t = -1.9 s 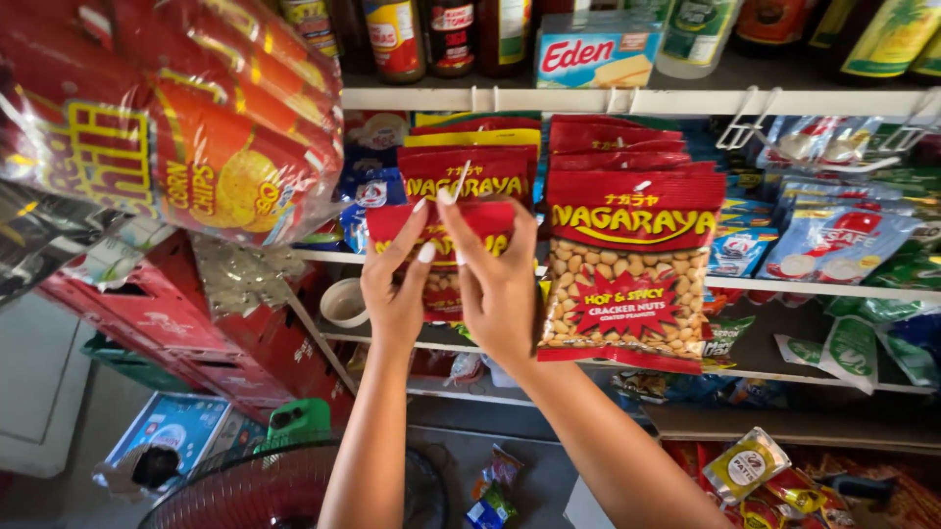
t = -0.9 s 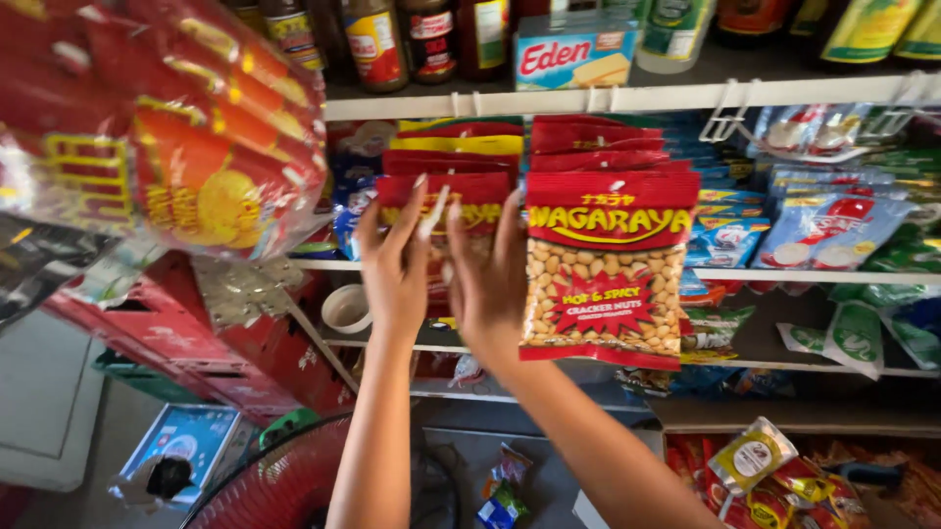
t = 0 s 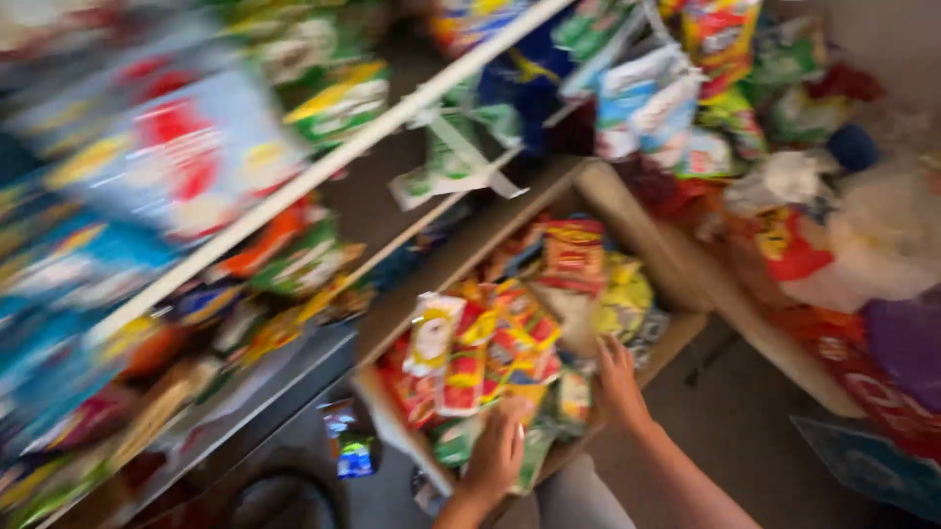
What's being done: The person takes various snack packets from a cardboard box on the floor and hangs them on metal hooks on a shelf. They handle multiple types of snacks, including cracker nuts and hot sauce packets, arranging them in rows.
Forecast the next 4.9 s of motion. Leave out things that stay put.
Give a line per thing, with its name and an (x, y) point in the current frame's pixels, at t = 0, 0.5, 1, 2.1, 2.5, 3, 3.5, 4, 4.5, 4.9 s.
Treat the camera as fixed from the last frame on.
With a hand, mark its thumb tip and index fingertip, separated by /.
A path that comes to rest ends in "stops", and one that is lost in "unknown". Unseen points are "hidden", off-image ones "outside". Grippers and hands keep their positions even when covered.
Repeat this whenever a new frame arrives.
red Nagaraya cracker nuts packet: (573, 254) (566, 248) (592, 319) hidden outside outside outside outside stops
left hand: (518, 427)/(520, 404) (550, 270)/(535, 255) (577, 322)/(550, 298) unknown
right hand: (598, 374)/(594, 338) (582, 268)/(588, 250) (611, 319)/(603, 316) unknown

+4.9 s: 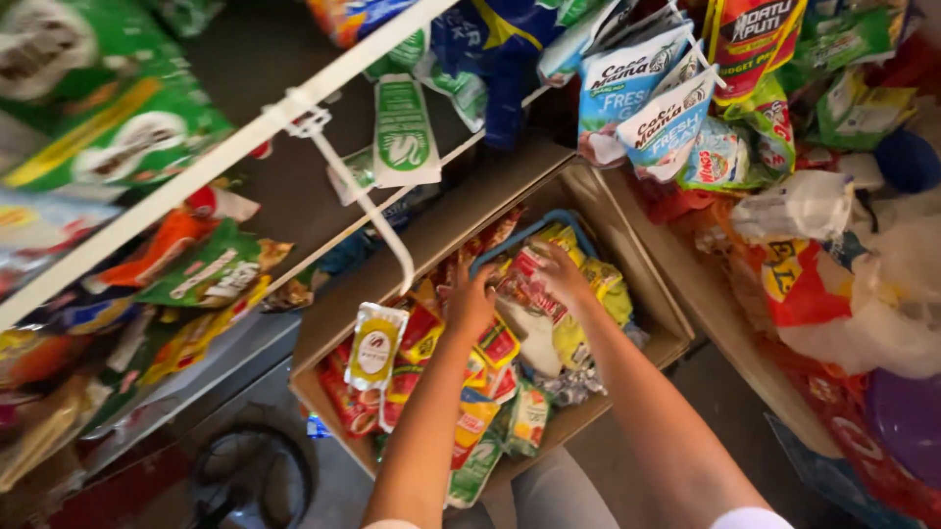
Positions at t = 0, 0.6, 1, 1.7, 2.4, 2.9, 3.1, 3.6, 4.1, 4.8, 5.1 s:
red Nagaraya cracker nuts packet: hidden (480, 276) (467, 349) outside hidden hidden hidden hidden hidden hidden hidden
red Nagaraya cracker nuts packet: hidden hidden hidden hidden hidden hidden hidden hidden hidden (453, 437) (495, 386)
left hand: (492, 289)/(496, 264) (501, 324)/(467, 282) (472, 428)/(460, 389) outside unknown
right hand: (533, 270)/(531, 241) (522, 298)/(522, 267) (507, 384)/(492, 357) outside unknown

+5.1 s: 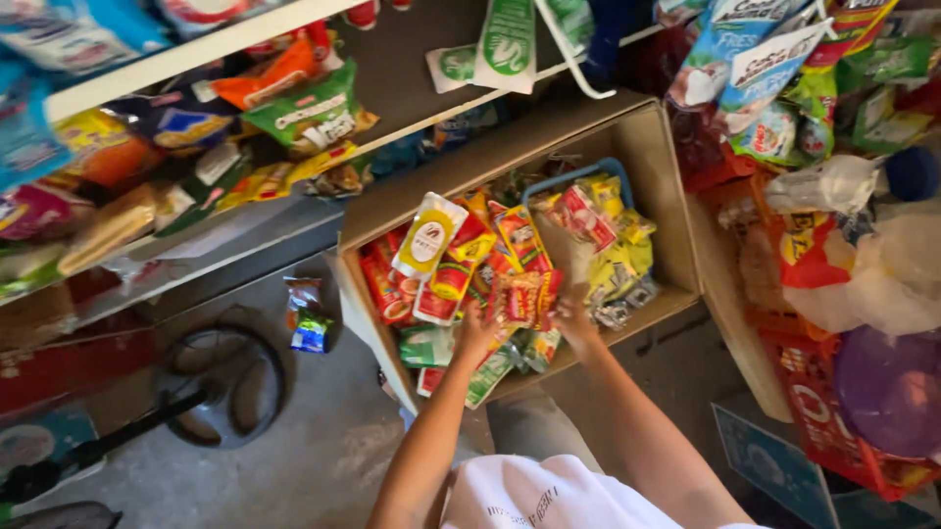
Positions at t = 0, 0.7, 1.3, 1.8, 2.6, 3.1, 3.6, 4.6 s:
red Nagaraya cracker nuts packet: (525, 300) (384, 376) hidden hidden hidden hidden hidden hidden
left hand: (500, 315)/(482, 297) (421, 387)/(358, 345) unknown
right hand: (551, 312)/(562, 292) (434, 355)/(429, 346) unknown

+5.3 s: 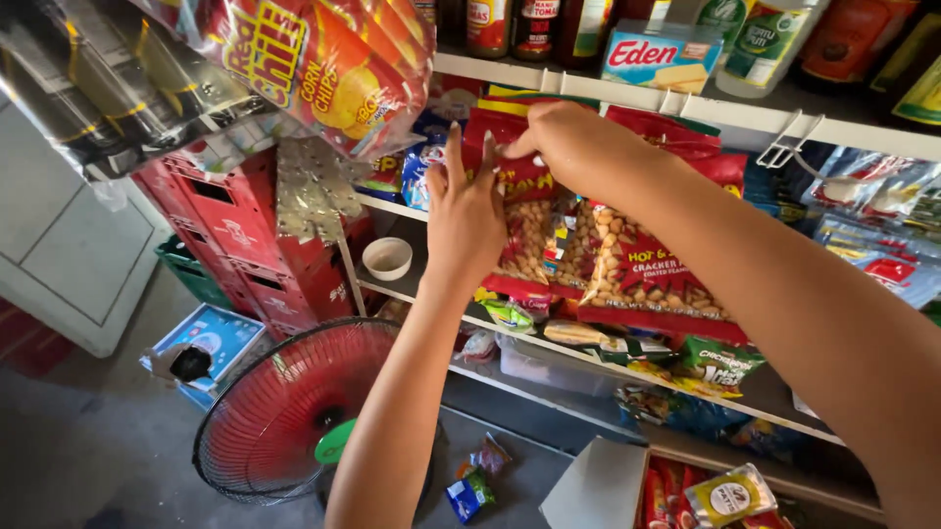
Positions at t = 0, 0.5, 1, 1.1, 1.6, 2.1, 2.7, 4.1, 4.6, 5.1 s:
red Nagaraya cracker nuts packet: (512, 217) (525, 244) stops
red and yellow Datu Puti pouch: hidden hidden hidden hidden hidden outside outside outside (909, 361) (833, 282)
left hand: (490, 190)/(489, 139) (490, 197)/(464, 139) outside/(669, 496) outside/(698, 526) (820, 374)/(777, 338) (751, 153)/(747, 148) (728, 333)/(691, 308) outside/(868, 517) (841, 416)/(774, 348) (815, 361)/(779, 297)
right hand: (554, 152)/(509, 151) (578, 178)/(557, 145) outside outside outside outside outside outside/(854, 522) outside (880, 200)/(881, 182)

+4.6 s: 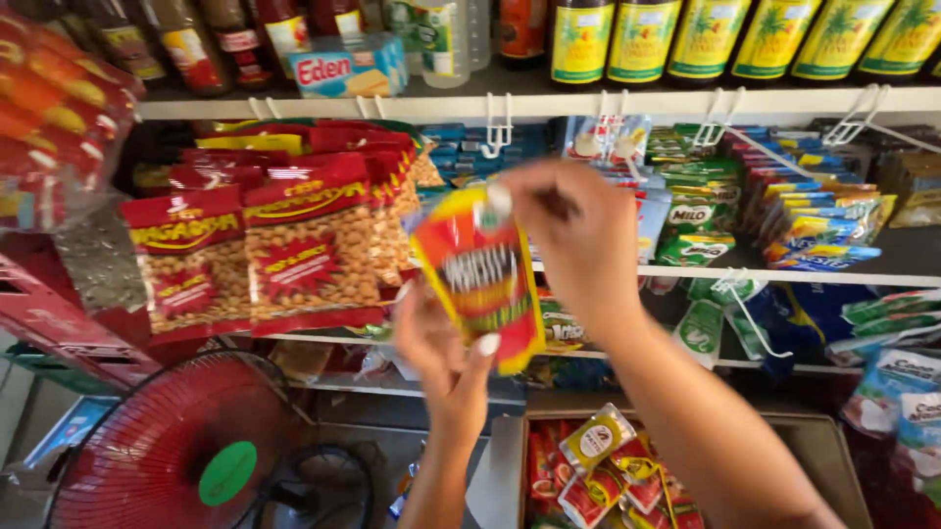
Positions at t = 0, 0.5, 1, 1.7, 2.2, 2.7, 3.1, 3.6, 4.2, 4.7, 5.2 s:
red and yellow Datu Puti pouch: (478, 279) (467, 224) (470, 230) (484, 157) stops
red and yellow Datu Puti pouch: (676, 487) (676, 487) (676, 487) (676, 487) (676, 487) (676, 487) (653, 492) (649, 476) (552, 365) (456, 252) (479, 240)
left hand: (485, 337)/(407, 295) (504, 294)/(473, 246) (506, 291)/(475, 251) (517, 269)/(505, 229) (562, 489)/(565, 471) outside outside (638, 519)/(625, 503) (549, 402)/(537, 382) (472, 293)/(441, 248) (485, 276)/(464, 244)
right hand: (517, 196)/(507, 185) (487, 147)/(479, 132) (484, 166)/(474, 147) (540, 200)/(555, 181) (682, 503)/(679, 493) outside outside outside/(647, 521) (570, 326)/(574, 309) (465, 178)/(461, 152) (483, 179)/(483, 166)

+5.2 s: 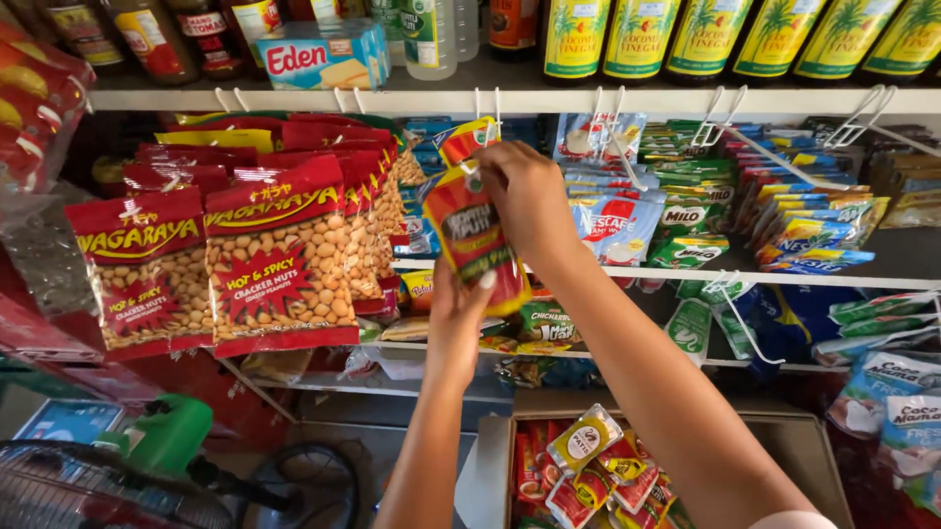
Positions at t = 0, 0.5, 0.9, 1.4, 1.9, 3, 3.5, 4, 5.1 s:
red and yellow Datu Puti pouch: (475, 238) (478, 161) hidden hidden hidden (448, 151) (448, 151) hidden hidden
red and yellow Datu Puti pouch: hidden hidden hidden outside outside (465, 300) (454, 239) (464, 162) hidden
left hand: (482, 277)/(459, 242) (499, 225)/(486, 182) (515, 372)/(515, 365) outside outside (473, 339)/(445, 296) (452, 273)/(430, 240) (462, 199)/(453, 192) outside
right hand: (480, 173)/(480, 159) (510, 162)/(530, 165) (645, 385)/(647, 380) outside outside (492, 220)/(491, 207) (453, 162)/(454, 147) (487, 146)/(512, 141) outside

